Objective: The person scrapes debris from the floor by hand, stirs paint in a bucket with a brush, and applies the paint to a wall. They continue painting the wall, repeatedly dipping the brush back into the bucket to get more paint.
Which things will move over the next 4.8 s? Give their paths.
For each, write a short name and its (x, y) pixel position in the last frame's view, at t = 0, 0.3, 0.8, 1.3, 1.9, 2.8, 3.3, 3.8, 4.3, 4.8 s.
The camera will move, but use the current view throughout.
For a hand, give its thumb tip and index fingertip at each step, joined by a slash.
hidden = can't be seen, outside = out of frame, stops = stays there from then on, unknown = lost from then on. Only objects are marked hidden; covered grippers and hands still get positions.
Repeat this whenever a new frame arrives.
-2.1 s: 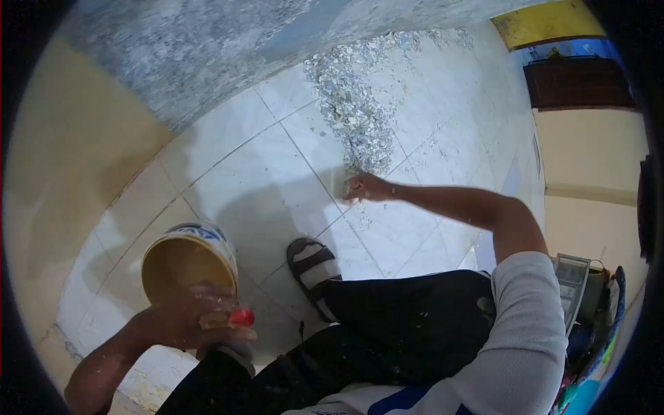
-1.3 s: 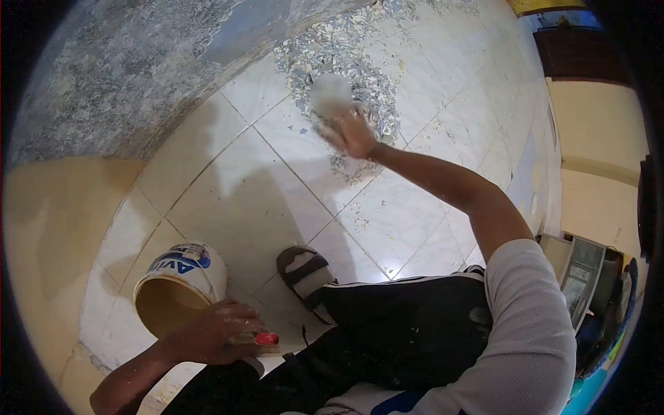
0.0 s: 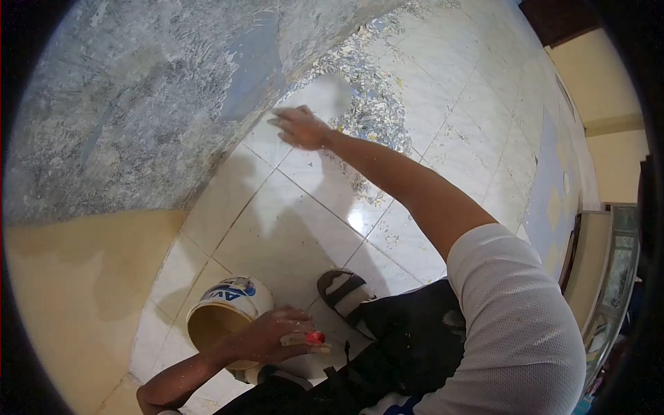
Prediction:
paintbrush with red-tipped handle: (303, 339) (297, 337) (296, 334) (302, 332) (310, 333) (315, 344) (298, 361) (280, 365) (271, 370) (272, 368)
pile of grey paint flakes: (370, 99) (368, 91) (364, 102) (369, 91) (369, 101) (366, 99) (357, 102) stops
left hand: (310, 354)/(316, 336) (306, 351)/(313, 334) (304, 347)/(309, 329) (312, 345)/(317, 329) (320, 349)/(323, 332) (324, 358)/(326, 339) (309, 372)/(308, 353) (286, 373)/(284, 355) (279, 374)/(274, 358) (280, 373)/(274, 359)
right hand: (282, 136)/(272, 119) (308, 95)/(308, 76) (289, 201)/(275, 175) (305, 125)/(306, 99) (337, 211)/(322, 182) (367, 178)/(349, 158) (314, 204)/(317, 199) (301, 232)/(302, 224) (266, 239)/(299, 230) (246, 264)/(251, 267)

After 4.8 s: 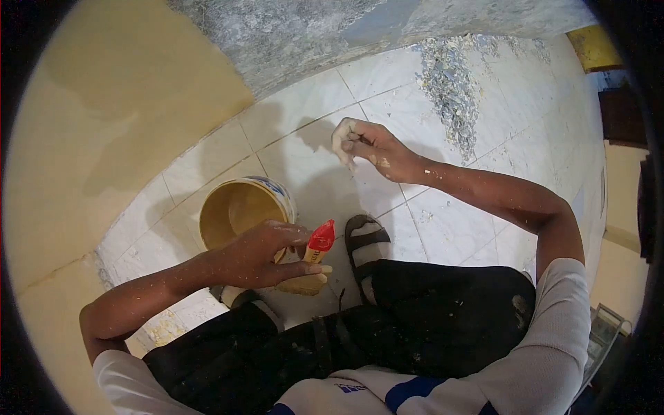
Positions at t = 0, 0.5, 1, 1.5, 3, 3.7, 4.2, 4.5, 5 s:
paintbrush with red-tipped handle: (308, 267) (266, 265) (192, 245) (207, 249) (220, 230) (250, 209) (255, 209) (256, 215) (263, 217)
left hand: (318, 274)/(313, 258) (278, 273)/(272, 251) (187, 236)/(188, 219) (190, 207)/(188, 191) (205, 193)/(203, 196) (193, 202)/(201, 198) (210, 182)/(208, 176) (214, 181)/(210, 175) (206, 185)/(204, 181)
right hand: (340, 143)/(340, 150) (273, 238)/(240, 209) (177, 232)/(173, 219) (208, 251)/(204, 237) (198, 187)/(215, 197) (262, 165)/(262, 179) (261, 170)/(261, 177) (264, 171)/(261, 177) (265, 190)/(267, 189)

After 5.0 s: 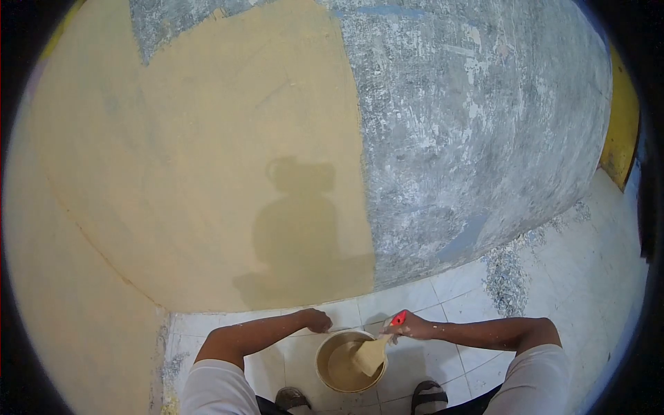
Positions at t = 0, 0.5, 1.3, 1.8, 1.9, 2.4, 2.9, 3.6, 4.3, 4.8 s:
paintbrush with red-tipped handle: (376, 350) (380, 333) (417, 271) (391, 300) (389, 302) (387, 299) (386, 292) (389, 289) (389, 296) (391, 271)
left hand: (326, 331)/(324, 329) (326, 330)/(326, 327) (316, 348)/(314, 343) (322, 343)/(324, 336) (324, 341)/(330, 329) stops
right hand: (384, 333)/(383, 335) (389, 300)/(389, 308) (441, 279)/(432, 271) (401, 313)/(399, 311) (396, 315)/(395, 313) (388, 312)/(387, 312) (390, 303)/(388, 303) (393, 299)/(391, 299) (393, 305)/(392, 306) (398, 293)/(398, 291)

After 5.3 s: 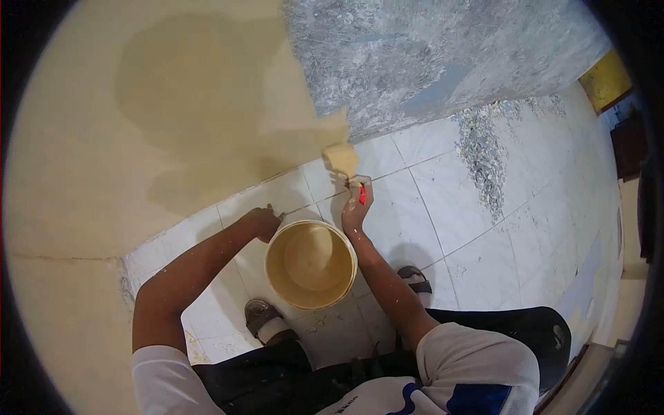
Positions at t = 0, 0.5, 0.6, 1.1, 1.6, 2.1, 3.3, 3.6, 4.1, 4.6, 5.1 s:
paintbrush with red-tipped handle: (345, 165) (352, 99) (354, 77) (342, 152) (339, 138) (347, 82) (355, 7) (340, 62) (339, 116) outside (343, 138)
left hand: (274, 241)/(282, 215) (273, 238)/(281, 214) (272, 240)/(279, 218) (274, 241)/(281, 218) (273, 244)/(288, 224) (277, 244)/(288, 227) (273, 247)/(275, 235) stops
right hand: (353, 182)/(351, 184) (377, 126)/(374, 124) (382, 119)/(381, 113) (355, 172)/(351, 174) (349, 148)/(345, 150) (368, 125)/(366, 122) (389, 57)/(386, 46) (362, 108)/(358, 109) (357, 138)/(349, 142) (385, 24)/(368, 8) (351, 161)/(346, 165)

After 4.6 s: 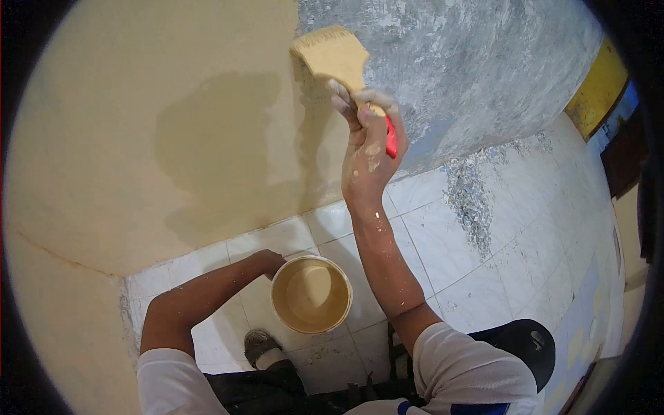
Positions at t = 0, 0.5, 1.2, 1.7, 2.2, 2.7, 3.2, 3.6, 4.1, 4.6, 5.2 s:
paintbrush with red-tipped handle: (342, 66) (343, 186) (348, 31) (339, 170) (340, 167) outside (334, 125) (345, 87) outside (331, 177) outside
right hand: (370, 105)/(359, 95) (349, 206)/(345, 209) (370, 70)/(361, 63) (352, 195)/(346, 197) (351, 177)/(343, 179) outside (352, 157)/(340, 166) (363, 106)/(349, 111) (380, 18)/(366, 17) (340, 193)/(333, 198) (335, 16)/(316, 17)

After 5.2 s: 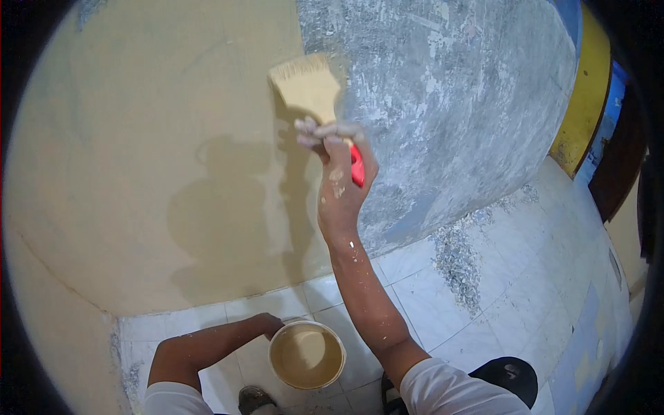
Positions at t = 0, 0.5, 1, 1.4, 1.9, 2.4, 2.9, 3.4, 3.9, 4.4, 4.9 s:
paintbrush with red-tipped handle: (314, 98) (329, 260) (332, 281) (304, 213) (282, 321) (291, 356) (288, 350) (285, 344) (299, 287) outside outside
left hand: (276, 347)/(278, 336) (276, 345)/(277, 335) (275, 343)/(278, 333) (276, 342)/(280, 335) (265, 330)/(271, 323) (267, 342)/(273, 332) (265, 333)/(268, 322) (265, 334)/(267, 322) (271, 331)/(273, 321) (282, 326)/(283, 317) (281, 331)/(284, 322)
right hand: (335, 133)/(321, 133) (337, 279)/(331, 281) (342, 291)/(337, 293) (322, 255)/(317, 251) (282, 305)/(289, 308) (301, 362)/(297, 357) (309, 358)/(295, 356) (317, 360)/(296, 357) (340, 307)/(324, 299) (434, 26)/(433, 23) outside

